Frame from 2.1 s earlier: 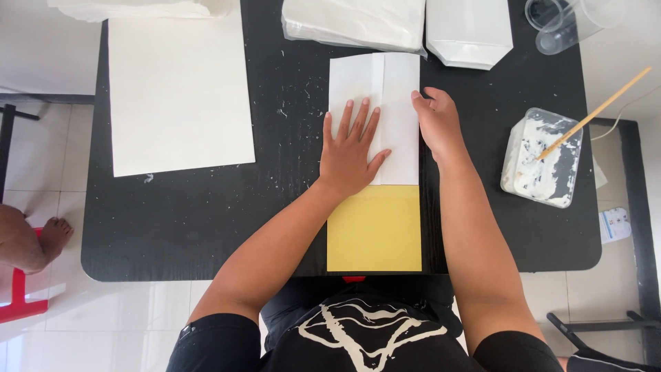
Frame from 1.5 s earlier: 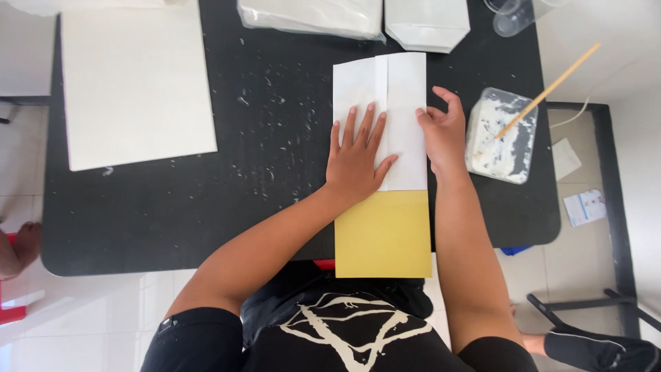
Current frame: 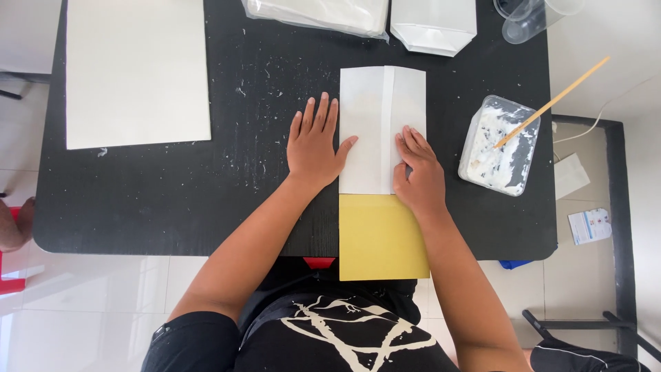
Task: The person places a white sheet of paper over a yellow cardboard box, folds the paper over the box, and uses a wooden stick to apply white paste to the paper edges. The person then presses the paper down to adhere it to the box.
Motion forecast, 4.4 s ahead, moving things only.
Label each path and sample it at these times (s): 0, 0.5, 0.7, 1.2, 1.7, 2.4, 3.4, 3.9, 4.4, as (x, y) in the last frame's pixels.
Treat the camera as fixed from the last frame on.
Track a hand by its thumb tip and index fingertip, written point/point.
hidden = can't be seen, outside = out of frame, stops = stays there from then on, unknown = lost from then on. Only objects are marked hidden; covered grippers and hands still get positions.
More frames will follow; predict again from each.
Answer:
white paper sheet with folds: (382, 130) (384, 129) (386, 127) (374, 128) (357, 131) stops
wooden glue stick: (552, 103) (552, 103) (552, 103) (552, 103) (552, 103) (553, 101) (607, 145) (598, 153) (593, 153)
left hand: (357, 139)/(334, 103) (387, 166)/(367, 112) (367, 154)/(356, 100) (335, 155)/(317, 153) (381, 172)/(400, 143) (394, 175)/(398, 148) (386, 177)/(392, 151) (387, 177)/(392, 151) (387, 176)/(395, 146)
right hand: (404, 164)/(397, 136) (408, 164)/(398, 136) (409, 165)/(397, 136) (410, 165)/(398, 137) (408, 154)/(396, 142) (549, 95)/(547, 110) (579, 139)/(571, 132) (561, 145)/(565, 140) (559, 143)/(561, 142)

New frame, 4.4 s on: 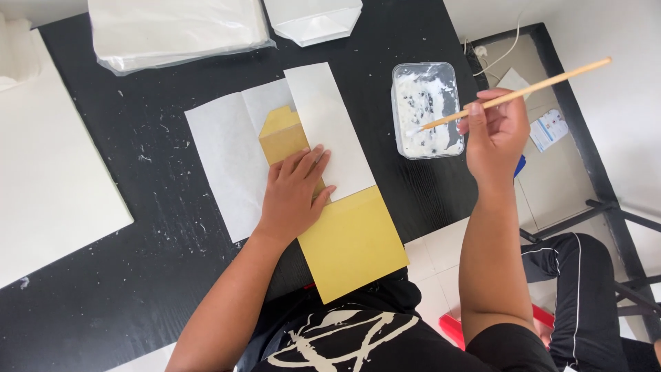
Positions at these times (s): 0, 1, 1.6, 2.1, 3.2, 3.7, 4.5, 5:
wooden glue stick: (512, 96) (543, 108) (516, 95) (539, 95) (512, 95) (329, 61) (282, 109) (277, 133)
left hand: (332, 186)/(327, 154) (331, 186)/(326, 156) (335, 189)/(320, 158) (331, 188)/(320, 157) (334, 190)/(316, 155) (347, 199)/(319, 155) (348, 201)/(331, 165) (347, 204)/(326, 169)
right hand: (477, 100)/(479, 97) (520, 102)/(527, 106) (526, 85)/(531, 81) (512, 95)/(517, 89) (521, 89)/(524, 75) (314, 67)/(318, 50) (268, 131)/(260, 109) (262, 152)/(258, 131)

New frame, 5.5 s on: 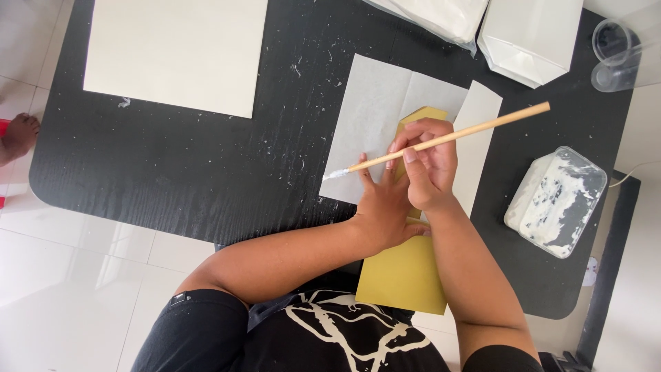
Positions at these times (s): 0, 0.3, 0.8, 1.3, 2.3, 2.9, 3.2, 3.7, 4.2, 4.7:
wooden glue stick: (437, 142) (434, 155) (419, 171) (413, 174) (433, 151) (429, 131) (434, 127) (431, 135) (439, 136) (434, 139)
left hand: (432, 234)/(426, 181) (429, 233)/(420, 178) (434, 229)/(414, 181) (431, 219)/(412, 175) (432, 237)/(416, 174) (429, 236)/(418, 177) (429, 233)/(418, 186) stops
right hand: (408, 149)/(410, 128) (400, 163)/(402, 147) (386, 176)/(385, 163) (379, 182)/(377, 168) (399, 156)/(404, 140) (398, 140)/(411, 125) (406, 131)/(419, 119) (397, 141)/(410, 131) stops

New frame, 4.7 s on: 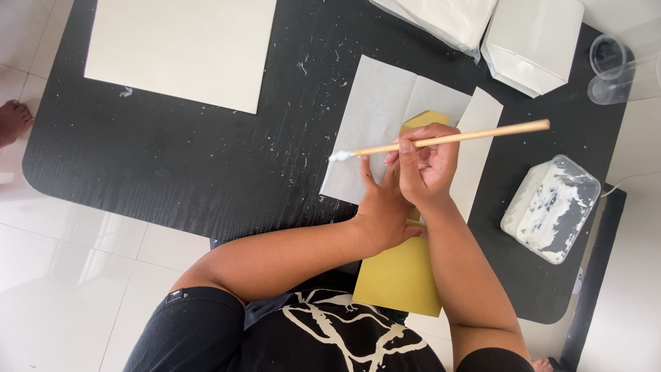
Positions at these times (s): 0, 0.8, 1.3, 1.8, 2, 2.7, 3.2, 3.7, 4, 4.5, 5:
wooden glue stick: (440, 141) (446, 145) (448, 139) (445, 143) (447, 141) (447, 132) (444, 118) (453, 114) stops
right hand: (407, 141)/(418, 133) (411, 143)/(424, 134) (415, 141)/(427, 130) (414, 143)/(424, 130) (418, 139)/(429, 126) (421, 131)/(431, 120) (424, 119)/(438, 109) (435, 110)/(447, 106) (431, 111)/(444, 108) (436, 114)/(450, 110) (435, 115)/(447, 110)

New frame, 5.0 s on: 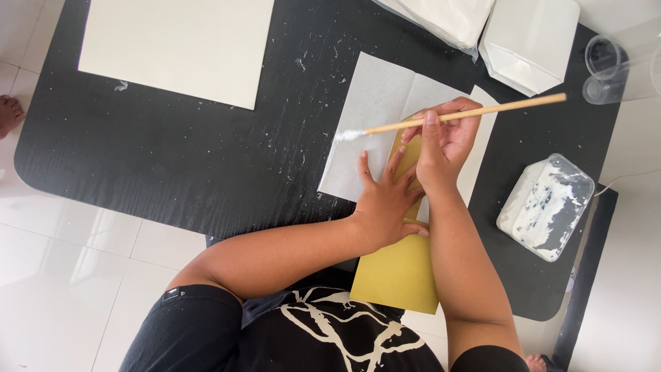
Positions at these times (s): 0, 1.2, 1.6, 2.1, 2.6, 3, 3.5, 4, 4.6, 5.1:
wooden glue stick: (451, 117) (464, 112) (451, 82) (453, 84) (459, 83) (445, 72) (446, 71) (463, 72) (451, 80) (457, 77)
right hand: (435, 113)/(447, 108) (439, 111)/(451, 104) (425, 88)/(438, 80) (427, 90)/(440, 83) (436, 83)/(449, 81) (428, 68)/(438, 63) (432, 66)/(441, 62) (442, 68)/(452, 68) (435, 77)/(447, 68) (441, 74)/(452, 67)

